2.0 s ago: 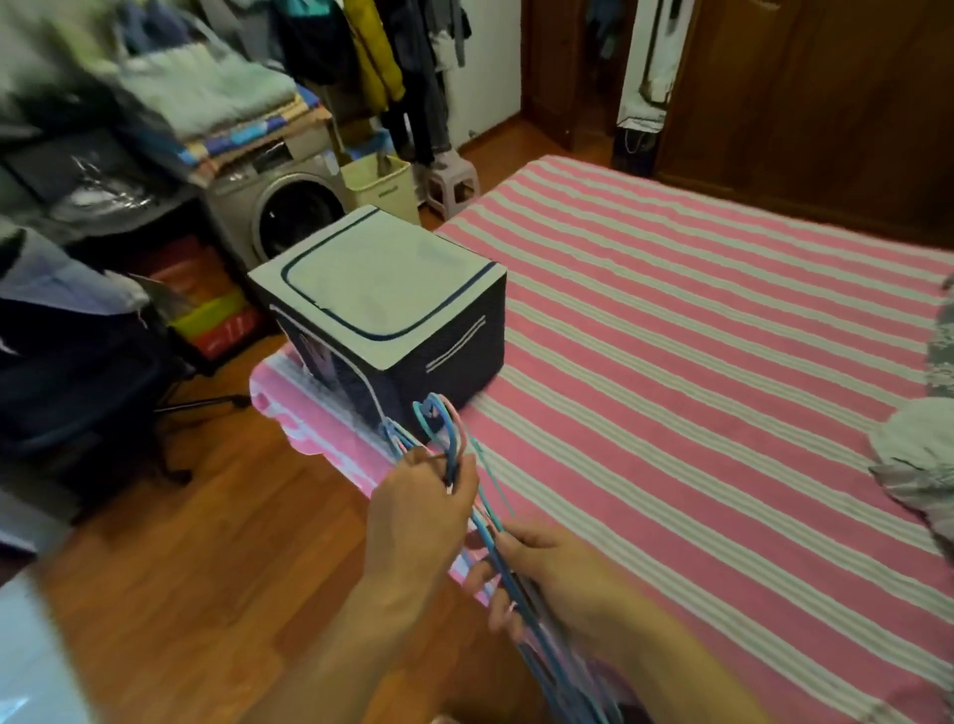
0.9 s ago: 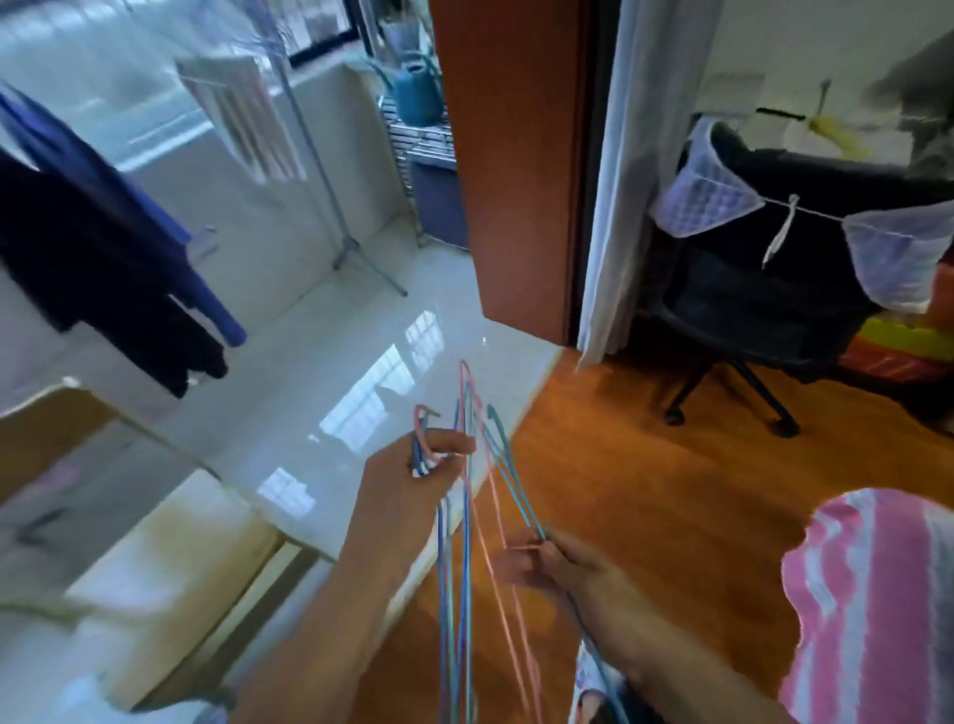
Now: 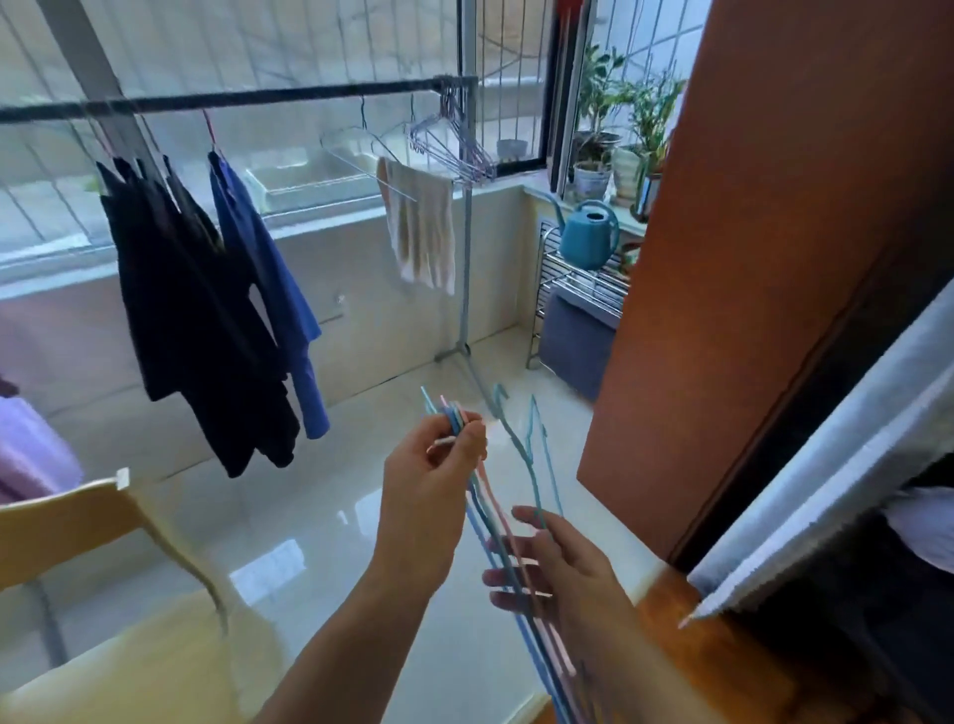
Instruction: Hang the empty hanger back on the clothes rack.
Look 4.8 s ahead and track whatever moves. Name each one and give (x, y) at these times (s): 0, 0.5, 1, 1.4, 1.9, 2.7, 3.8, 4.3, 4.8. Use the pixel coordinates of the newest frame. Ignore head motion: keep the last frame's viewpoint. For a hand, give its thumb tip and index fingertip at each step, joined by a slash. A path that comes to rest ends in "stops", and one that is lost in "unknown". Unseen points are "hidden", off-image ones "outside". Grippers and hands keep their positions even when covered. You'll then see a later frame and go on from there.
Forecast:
bunch of mostly blue hangers: (510, 545) (404, 366) (363, 210) (339, 154) (335, 154) (336, 166) (270, 137) stops
bunch of pink and teal hangers: (157, 152) (157, 152) (157, 152) (157, 152) (157, 152) (157, 152) (149, 156) (149, 140) (235, 231)
blue T-shirt: (276, 291) (276, 291) (276, 291) (276, 291) (276, 291) (276, 291) (262, 306) (274, 298) (354, 391)
black T-shirt with small white logo: (186, 321) (186, 321) (186, 321) (186, 321) (186, 321) (186, 321) (199, 298) (211, 281) (282, 370)
left hand: (475, 422)/(485, 420) (393, 278)/(400, 272) (336, 151)/(336, 141) (304, 76)/(302, 77) (299, 77)/(295, 83) (275, 75)/(262, 68) (153, 164)/(162, 162) (146, 135)/(165, 140) (238, 234)/(253, 237)
right hand: (536, 527)/(510, 518) (406, 365)/(398, 367) (360, 203)/(356, 205) (325, 124)/(318, 131) (321, 113)/(314, 125) (337, 122)/(341, 133) (161, 163)/(147, 165) (145, 145)/(137, 145) (238, 254)/(234, 248)

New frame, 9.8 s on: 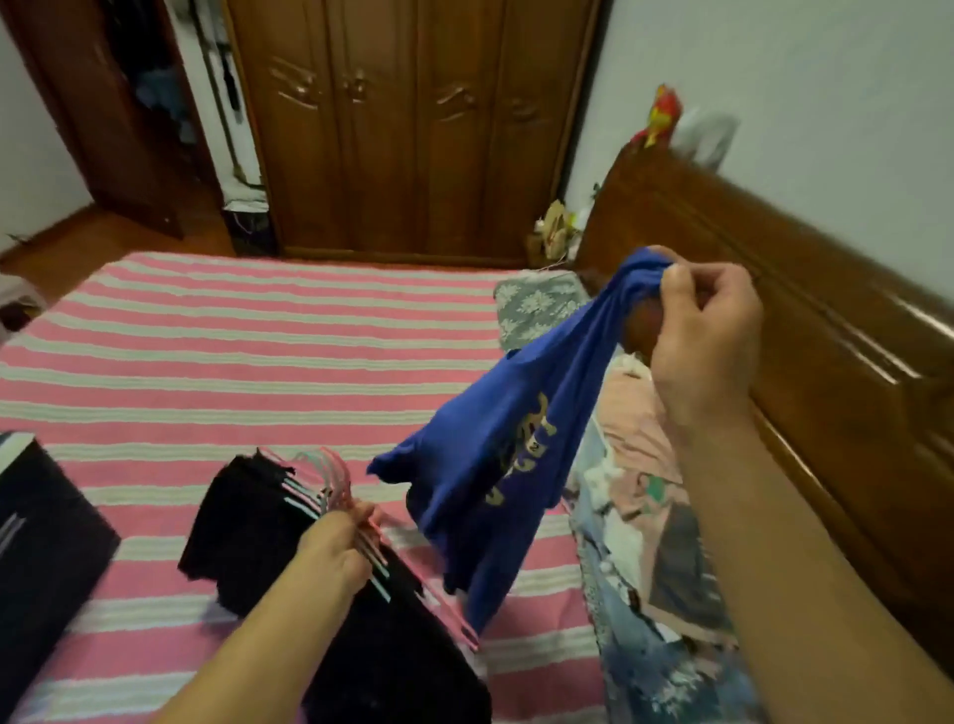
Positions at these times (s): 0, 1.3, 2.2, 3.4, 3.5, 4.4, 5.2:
bunch of pink and teal hangers: (350, 522) (342, 540) (267, 590) (69, 705) (28, 721) (342, 510) (505, 466)
blue T-shirt: (507, 440) (678, 494) stops
black T-shirt with yellow graphic: hidden (373, 538) (372, 556) (366, 565) (389, 609) (532, 460) (804, 493)
black T-shirt with small white logo: (365, 634) (437, 659) (369, 721) hidden hidden (296, 639) (513, 584)
left hand: (375, 512)/(371, 492) (357, 521)/(362, 515) (314, 571)/(309, 568) (61, 670)/(92, 647) (22, 684)/(52, 662) (349, 484)/(345, 479) (515, 449)/(510, 439)
right hand: (680, 265)/(672, 267) (461, 564)/(450, 567) (369, 633)/(361, 626) (372, 597)/(373, 603) (387, 569)/(387, 569) (639, 350)/(642, 340) outside

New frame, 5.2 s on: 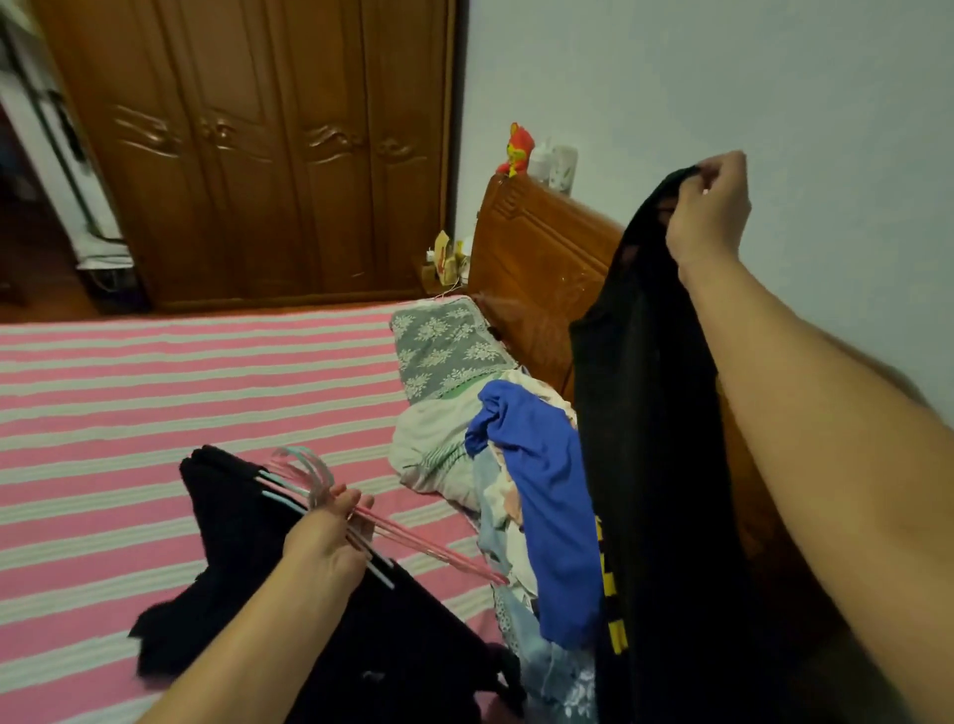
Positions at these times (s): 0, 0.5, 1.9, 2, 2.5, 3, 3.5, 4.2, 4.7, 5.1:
bunch of pink and teal hangers: (350, 515) (254, 578) outside outside outside outside (197, 554) (374, 474) (302, 533) (147, 631)
black T-shirt with yellow graphic: (656, 478) (467, 454) stops
black T-shirt with yellow lettering and purple print: hidden hidden (264, 691) (244, 693) outside outside (410, 436) (653, 443) (542, 491) (542, 491)
black T-shirt with small white logo: (365, 642) (352, 690) outside outside outside outside (146, 707) (381, 582) (371, 616) (224, 721)
left hand: (361, 495)/(351, 487) (268, 558)/(256, 541) (5, 689)/(29, 662) outside/(32, 670) outside outside (167, 519)/(197, 504) (359, 450)/(347, 441) (294, 515)/(278, 501) (124, 628)/(105, 613)
right hand: (703, 180)/(695, 174) (423, 439)/(414, 445) (297, 718)/(294, 722) outside (155, 703)/(154, 710) (250, 571)/(259, 571) (459, 216)/(445, 210) (680, 175)/(673, 172) (428, 434)/(420, 438) (234, 660)/(229, 653)

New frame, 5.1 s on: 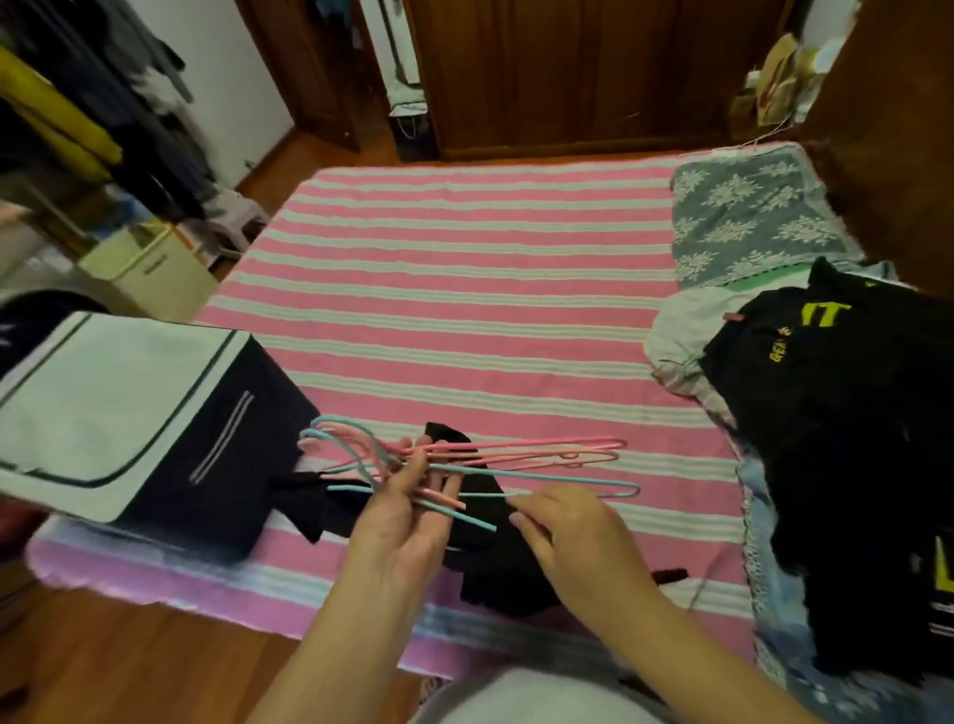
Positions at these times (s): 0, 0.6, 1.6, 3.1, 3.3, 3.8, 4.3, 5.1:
bunch of pink and teal hangers: (447, 466) (393, 481) (208, 578) (707, 366) (701, 381) (521, 437) (361, 285) (412, 315)
plain black T-shirt: (484, 500) (509, 510) (445, 553) outside outside (897, 462) stops
black T-shirt with small white logo: (499, 567) (469, 572) (242, 722) (633, 466) (641, 482) (570, 527) (464, 454) (429, 528)
left hand: (432, 456)/(421, 441) (366, 461)/(367, 447) (179, 527)/(201, 572) (666, 313)/(671, 299) (672, 332)/(674, 321) (499, 437)/(486, 412) (319, 271)/(334, 256) (317, 336)/(347, 309)
right hand: (511, 522)/(506, 511) (476, 521)/(475, 523) (453, 528)/(449, 532) unknown

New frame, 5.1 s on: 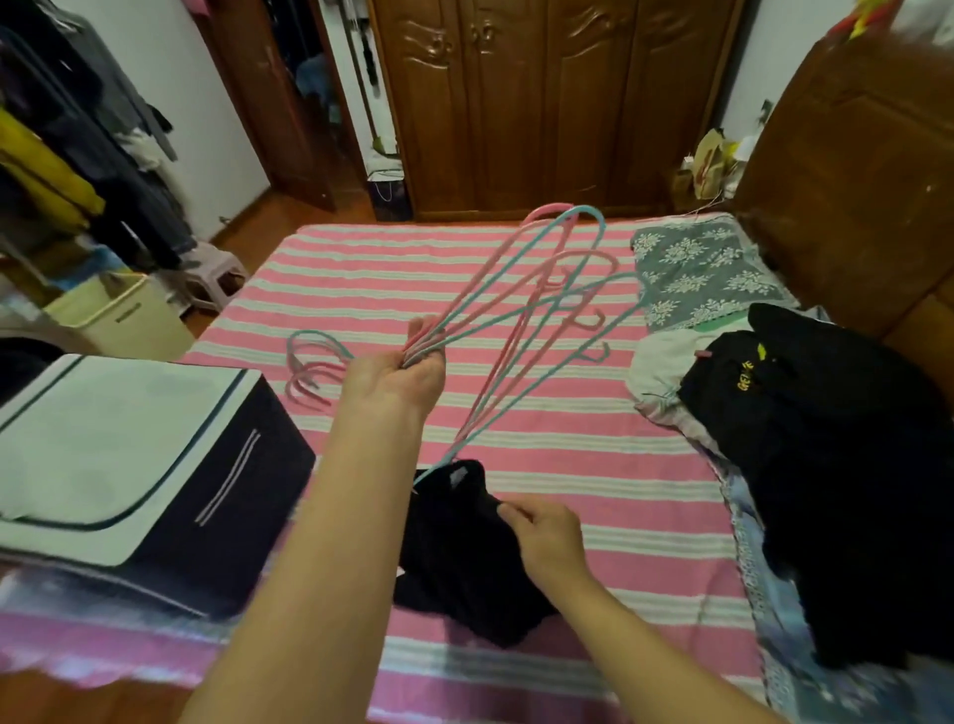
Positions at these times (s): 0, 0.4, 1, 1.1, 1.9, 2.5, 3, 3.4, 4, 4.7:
bunch of pink and teal hangers: (484, 336) (373, 392) (521, 369) (577, 334) (732, 390) (633, 524) (391, 676) outside outside outside
black T-shirt with small white logo: (462, 552) (495, 582) (854, 398) outside outside (831, 472) (831, 472) hidden hidden hidden
left hand: (404, 354)/(425, 331) (316, 394)/(320, 364) (514, 336)/(522, 317) (562, 287)/(577, 271) (723, 322)/(738, 319) (603, 457)/(611, 458) (355, 594)/(389, 617) outside outside outside
right hand: (502, 508)/(498, 515) (562, 507)/(558, 519) outside outside outside (656, 504)/(647, 523) (366, 643)/(354, 674) outside outside outside

